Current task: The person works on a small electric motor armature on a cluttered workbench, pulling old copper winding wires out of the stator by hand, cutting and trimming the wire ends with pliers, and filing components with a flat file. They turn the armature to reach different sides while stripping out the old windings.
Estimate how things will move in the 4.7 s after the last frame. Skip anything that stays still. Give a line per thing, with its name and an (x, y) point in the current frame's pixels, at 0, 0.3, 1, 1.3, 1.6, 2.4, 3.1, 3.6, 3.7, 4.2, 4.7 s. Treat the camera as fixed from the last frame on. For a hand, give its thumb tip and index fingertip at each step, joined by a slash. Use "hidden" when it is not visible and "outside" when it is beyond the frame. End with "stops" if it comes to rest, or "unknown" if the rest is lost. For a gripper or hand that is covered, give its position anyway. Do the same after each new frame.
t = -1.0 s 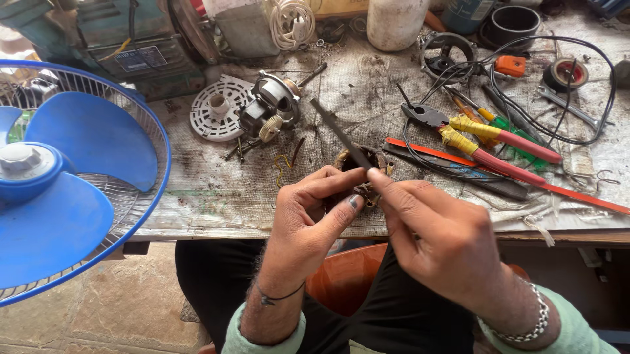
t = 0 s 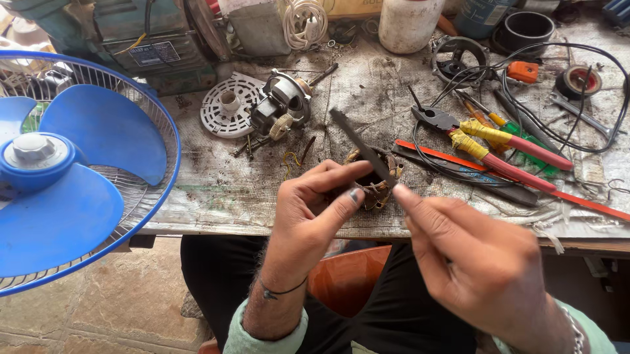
flat metal file: (365, 150) (359, 141) (356, 163) (367, 147) (352, 144) (357, 154) (382, 135) (367, 141) (361, 145) (355, 154) (353, 151)
left hand: (361, 195)/(371, 163) (372, 206)/(384, 173) (362, 198)/(372, 168) (365, 198)/(376, 169) (374, 203)/(384, 172) (373, 203)/(381, 170) (341, 178)/(345, 165) (333, 171)/(345, 152) (333, 170)/(350, 152) (334, 168)/(349, 151) (349, 180)/(365, 157)
right hand: (411, 220)/(402, 188) (401, 209)/(390, 175) (405, 237)/(387, 196) (411, 218)/(399, 182) (400, 216)/(382, 177) (404, 228)/(389, 187) (419, 209)/(415, 176) (412, 215)/(404, 180) (404, 213)/(396, 181) (408, 224)/(391, 185) (403, 218)/(384, 180)

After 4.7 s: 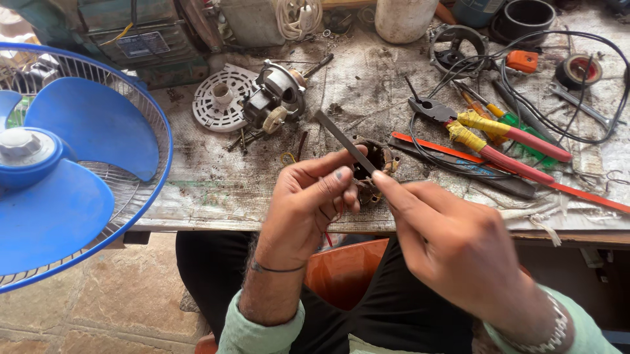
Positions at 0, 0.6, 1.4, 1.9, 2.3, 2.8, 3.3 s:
flat metal file: (348, 145) (357, 136) (352, 127) (363, 133) (364, 134) (376, 130) (357, 143)
left hand: (343, 174)/(360, 151) (352, 176)/(364, 148) (353, 179)/(367, 154) (354, 179)/(366, 150) (359, 186)/(372, 153) (357, 183)/(360, 149) (350, 179)/(350, 149)
right hand: (398, 212)/(378, 173) (401, 207)/(386, 169) (397, 195)/(382, 162) (406, 201)/(396, 169) (409, 204)/(399, 172) (424, 206)/(414, 174) (408, 215)/(394, 180)

